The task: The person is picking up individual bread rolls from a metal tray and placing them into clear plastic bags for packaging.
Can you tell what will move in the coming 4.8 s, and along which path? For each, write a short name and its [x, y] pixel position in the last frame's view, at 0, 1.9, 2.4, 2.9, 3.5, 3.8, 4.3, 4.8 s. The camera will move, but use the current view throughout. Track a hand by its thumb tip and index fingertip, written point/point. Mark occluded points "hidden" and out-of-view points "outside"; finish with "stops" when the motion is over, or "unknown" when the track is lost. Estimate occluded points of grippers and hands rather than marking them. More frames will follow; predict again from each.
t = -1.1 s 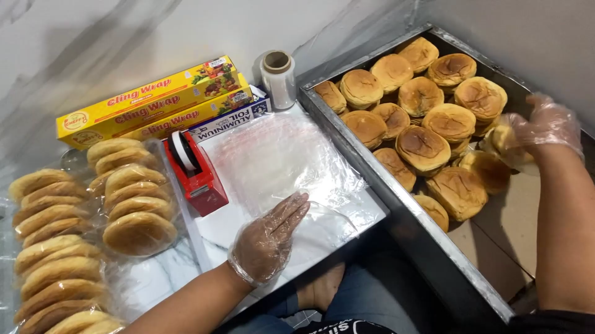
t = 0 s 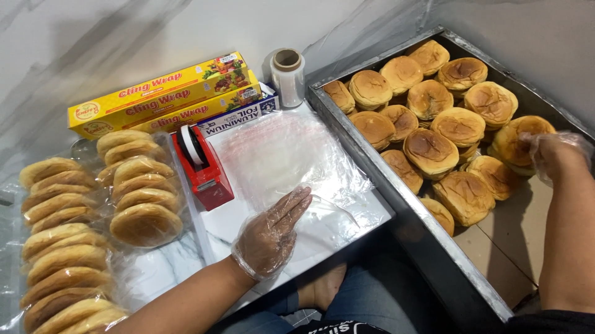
golden-brown bread roll: [524, 140] [320, 225] [328, 215] [332, 219] [336, 198] [334, 189] [322, 202] [311, 211]
clear plastic bag: [305, 218] [309, 221] [317, 222] [326, 223] [331, 201] [332, 193] [329, 206] [323, 214]
left hand: [292, 225]/[307, 200] [330, 271]/[348, 244] [336, 293]/[367, 285] [277, 197]/[256, 168] [269, 190]/[267, 169] [279, 197]/[272, 171] [312, 224]/[298, 184] [306, 212]/[304, 193]
right hand: [515, 133]/[545, 149] [336, 245]/[318, 220] [340, 241]/[321, 226] [336, 234]/[325, 225] [344, 211]/[342, 187] [350, 195]/[343, 181] [348, 225]/[339, 184] [364, 210]/[348, 182]

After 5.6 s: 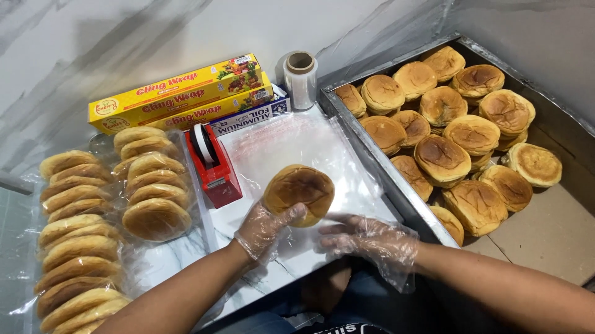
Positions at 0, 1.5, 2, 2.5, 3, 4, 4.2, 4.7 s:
golden-brown bread roll: [299, 195] [325, 207] [328, 212] [330, 222] [329, 226] [338, 205] [332, 216] [321, 245]
clear plastic bag: [302, 202] [325, 204] [328, 207] [329, 215] [329, 218] [336, 205] [332, 218] [321, 246]
left hand: [304, 204]/[298, 184] [289, 194]/[293, 188] [299, 200]/[295, 203] [296, 210]/[291, 200] [295, 218]/[293, 200] [287, 195]/[277, 172] [317, 226]/[324, 198] [321, 243]/[330, 229]
right hand: [338, 241]/[327, 212] [364, 194]/[358, 186] [357, 201]/[358, 204] [357, 210]/[365, 215] [362, 208]/[358, 189] [364, 215]/[348, 212] [353, 223]/[347, 186] [314, 227]/[305, 216]

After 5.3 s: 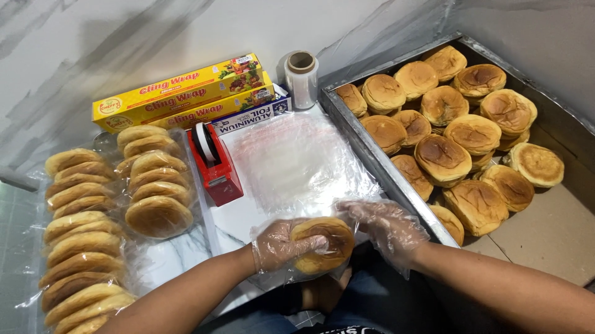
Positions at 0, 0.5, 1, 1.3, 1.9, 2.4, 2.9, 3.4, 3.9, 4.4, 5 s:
golden-brown bread roll: [322, 245] [296, 204] [168, 228] [174, 235] [171, 220] [170, 222] stops
clear plastic bag: [322, 245] [296, 204] [174, 224] [176, 235] [171, 220] [170, 222] stops
clear plastic bag: hidden hidden hidden hidden hidden hidden hidden [302, 170] [316, 185] [331, 208] [336, 227]
left hand: [323, 238]/[327, 228] [295, 207]/[292, 190] [157, 263]/[166, 245] [180, 264]/[168, 252] [158, 233]/[155, 204] [245, 213]/[230, 195] [290, 200]/[286, 178] [289, 186]/[282, 182] [293, 201]/[296, 195] [307, 229]/[304, 180] [305, 211]/[305, 209]
right hand: [352, 204]/[332, 207] [374, 177]/[366, 170] [363, 186]/[357, 186] [353, 194]/[351, 196] [351, 197]/[348, 205] [352, 199]/[349, 204] [353, 203]/[350, 204] [354, 203]/[353, 204] [378, 165]/[346, 185] [361, 195]/[361, 174] [361, 199]/[353, 187]

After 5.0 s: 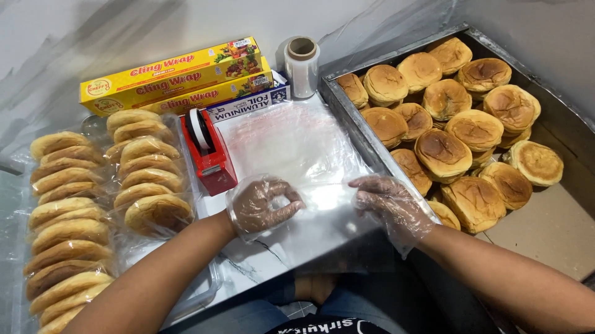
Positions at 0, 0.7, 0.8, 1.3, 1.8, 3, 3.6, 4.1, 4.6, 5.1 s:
clear plastic bag: [330, 223] [324, 227] [324, 228] [325, 223] [320, 246] [316, 244] [317, 245] [312, 242] [307, 234] [313, 232]
left hand: [299, 206]/[299, 204] [303, 196]/[295, 208] [303, 194]/[296, 204] [299, 196]/[303, 187] [321, 225]/[323, 211] [321, 236]/[313, 232] [317, 223]/[305, 225] [308, 223]/[302, 222] [301, 268]/[328, 248] [346, 284]/[369, 259]
right hand: [357, 194]/[349, 182] [348, 196]/[348, 199] [350, 193]/[348, 193] [354, 201]/[360, 175] [335, 241]/[332, 223] [327, 240]/[330, 228] [337, 245]/[329, 235] [330, 249]/[324, 226] [332, 247]/[322, 251] [325, 265]/[310, 214]

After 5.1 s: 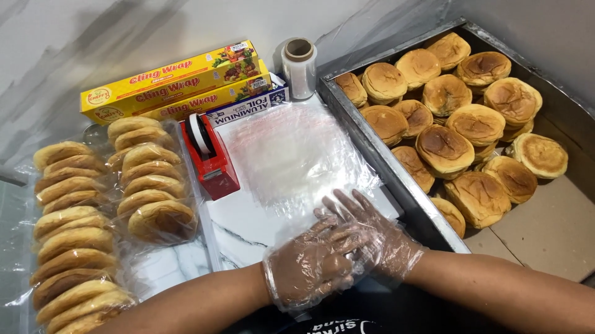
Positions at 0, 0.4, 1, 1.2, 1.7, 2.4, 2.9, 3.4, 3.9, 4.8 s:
pale golden bread roll: [540, 155] [540, 155] [540, 155] [540, 155] [540, 155] [540, 155] [547, 155] [551, 150] [594, 129] [555, 167]
clear plastic bag: [318, 232] [315, 229] [312, 219] [309, 216] [308, 214] [310, 215] [311, 218] stops
left hand: [353, 282]/[375, 257] [351, 277]/[374, 257] [292, 211]/[316, 203] [311, 222]/[311, 200] [304, 225]/[316, 194] [303, 217]/[319, 196] stops
right hand: [331, 264]/[314, 214] [332, 269]/[309, 224] [325, 263]/[314, 239] [326, 267]/[313, 242] [337, 256]/[311, 242] [538, 123]/[558, 126] [527, 167]/[568, 170] [533, 157]/[551, 169] [561, 139]/[587, 130] [568, 185]/[573, 166]

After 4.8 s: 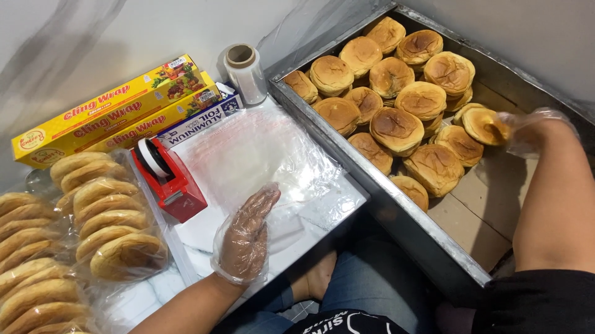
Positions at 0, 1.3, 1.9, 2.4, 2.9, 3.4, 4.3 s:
pale golden bread roll: [486, 126] [336, 186] [292, 222] [284, 222] [272, 217] [278, 207] [278, 208]
clear plastic bag: [274, 221] [256, 218] [258, 219] [262, 221] [274, 221] [292, 208] [296, 210]
left hand: [265, 220]/[275, 196] [252, 212]/[258, 187] [264, 217]/[268, 192] [275, 223]/[280, 193] [311, 262]/[321, 233] [244, 206]/[197, 182] [279, 221]/[276, 204]
right hand: [504, 140]/[506, 123] [383, 162]/[356, 125] [316, 214]/[307, 207] [309, 233]/[296, 210] [320, 238]/[311, 233] [311, 216]/[299, 199] [322, 215]/[307, 188]

